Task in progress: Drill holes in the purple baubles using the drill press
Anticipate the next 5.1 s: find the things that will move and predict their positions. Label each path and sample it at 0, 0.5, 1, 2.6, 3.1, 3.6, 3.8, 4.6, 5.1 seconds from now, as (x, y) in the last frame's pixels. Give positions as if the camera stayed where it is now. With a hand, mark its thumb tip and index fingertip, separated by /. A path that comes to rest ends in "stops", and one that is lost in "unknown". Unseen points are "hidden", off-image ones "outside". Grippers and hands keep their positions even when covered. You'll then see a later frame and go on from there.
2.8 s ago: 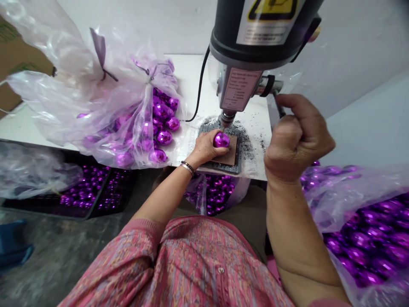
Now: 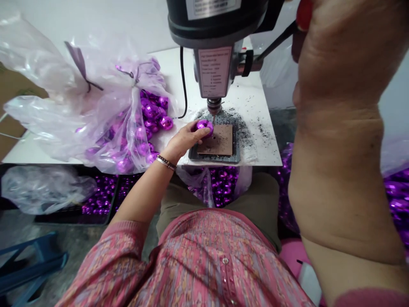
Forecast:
drill press feed lever with red knob: hidden hidden (277, 45) (259, 85) (279, 39) (276, 44) (275, 45) (270, 53) (274, 50)
shiny purple bauble: (204, 128) (212, 130) (216, 131) (213, 132) (209, 136) hidden hidden hidden hidden
shiny purple bauble: (152, 158) (152, 158) (152, 158) (152, 158) (152, 158) (152, 158) (152, 158) (158, 147) (186, 136)
left hand: (210, 129)/(208, 124) (215, 134)/(211, 122) (221, 138)/(216, 124) (222, 138)/(215, 126) (221, 144)/(214, 129) (225, 185)/(220, 160) (181, 158)/(180, 148) (166, 154)/(152, 139) (185, 132)/(185, 124)

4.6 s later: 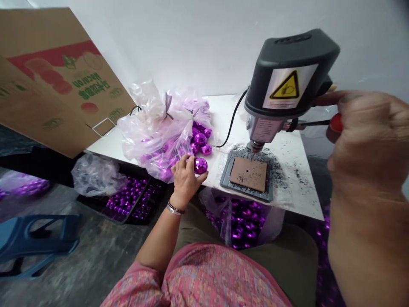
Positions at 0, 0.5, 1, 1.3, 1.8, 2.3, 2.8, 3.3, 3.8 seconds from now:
drill press feed lever with red knob: (318, 124) (321, 124) (323, 123) (323, 124) (323, 124) (321, 124) (312, 133) (308, 139) (306, 141)
shiny purple bauble: (200, 165) (226, 162) (241, 161) (244, 163) (248, 165) (251, 165) stops
left hand: (203, 173)/(196, 158) (226, 159)/(225, 152) (246, 169)/(242, 156) (246, 173)/(245, 155) (248, 174)/(251, 156) (256, 174)/(252, 160) stops
right hand: (345, 102)/(316, 93) (351, 93)/(315, 95) (361, 84)/(309, 110) (354, 86)/(304, 112) (353, 86)/(307, 119) (353, 94)/(310, 104) (336, 134)/(308, 116) (321, 152)/(302, 128) (315, 155)/(301, 134)

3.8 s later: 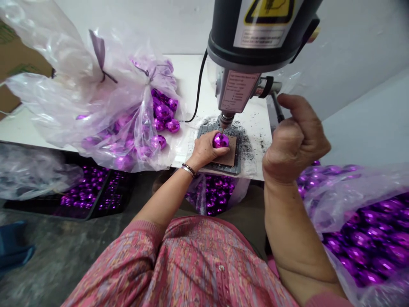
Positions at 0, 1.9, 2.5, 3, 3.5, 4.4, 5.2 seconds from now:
drill press feed lever with red knob: (277, 107) hidden (296, 80) (296, 81) (296, 81) (284, 101) (276, 110)
shiny purple bauble: (160, 142) (189, 142) (215, 138) (217, 138) (222, 141) stops
left hand: (226, 149)/(222, 138) (192, 150)/(186, 133) (218, 139)/(213, 136) (221, 142)/(215, 137) (223, 150)/(222, 136) (224, 149)/(221, 140) (226, 150)/(221, 140)

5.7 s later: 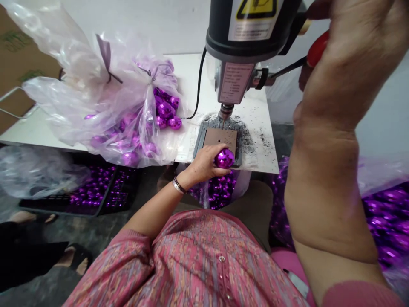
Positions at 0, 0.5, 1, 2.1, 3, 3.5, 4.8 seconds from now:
drill press feed lever with red knob: (292, 67) (289, 70) (290, 70) (296, 69) (286, 75) (276, 89) (294, 65)
shiny purple bauble: (175, 123) (175, 123) (178, 123) (211, 132) (220, 135) (220, 136) (218, 140)
left hand: (227, 170)/(229, 148) (180, 128)/(179, 120) (183, 130)/(176, 117) (215, 135)/(212, 124) (222, 144)/(222, 130) (223, 144)/(222, 129) (222, 149)/(220, 131)

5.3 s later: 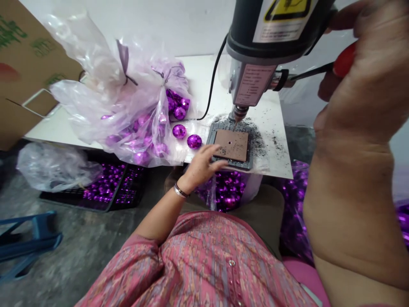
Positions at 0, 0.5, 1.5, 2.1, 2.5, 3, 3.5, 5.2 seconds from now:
drill press feed lever with red knob: (316, 71) (312, 75) (324, 73) (326, 75) (326, 76) (314, 78) (299, 91) (313, 71)
shiny purple bauble: (194, 142) (196, 140) (226, 136) (228, 132) (229, 133) (232, 137) (232, 137) hidden
left hand: (224, 161)/(221, 146) (202, 144)/(197, 136) (227, 147)/(225, 131) (231, 135)/(229, 127) (231, 137)/(229, 129) (233, 146)/(233, 133) (235, 146)/(234, 137) (183, 133)/(183, 122)

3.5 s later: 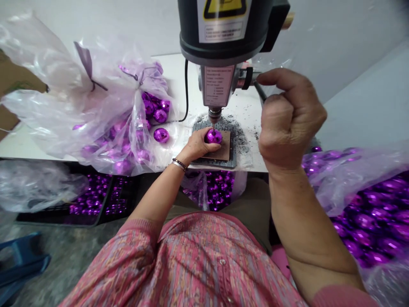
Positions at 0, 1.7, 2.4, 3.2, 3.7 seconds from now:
drill press feed lever with red knob: (261, 91) (271, 71) (272, 70) (270, 74) (262, 91)
shiny purple bauble: (161, 135) (161, 135) (201, 135) (213, 136) (214, 136)
left hand: (218, 146)/(217, 136) (164, 137)/(163, 125) (206, 136)/(205, 134) (217, 146)/(214, 132) (217, 145)/(215, 135)
right hand: (275, 97)/(255, 78) outside/(265, 25) outside/(277, 50) (306, 17)/(265, 51) (270, 103)/(249, 85)

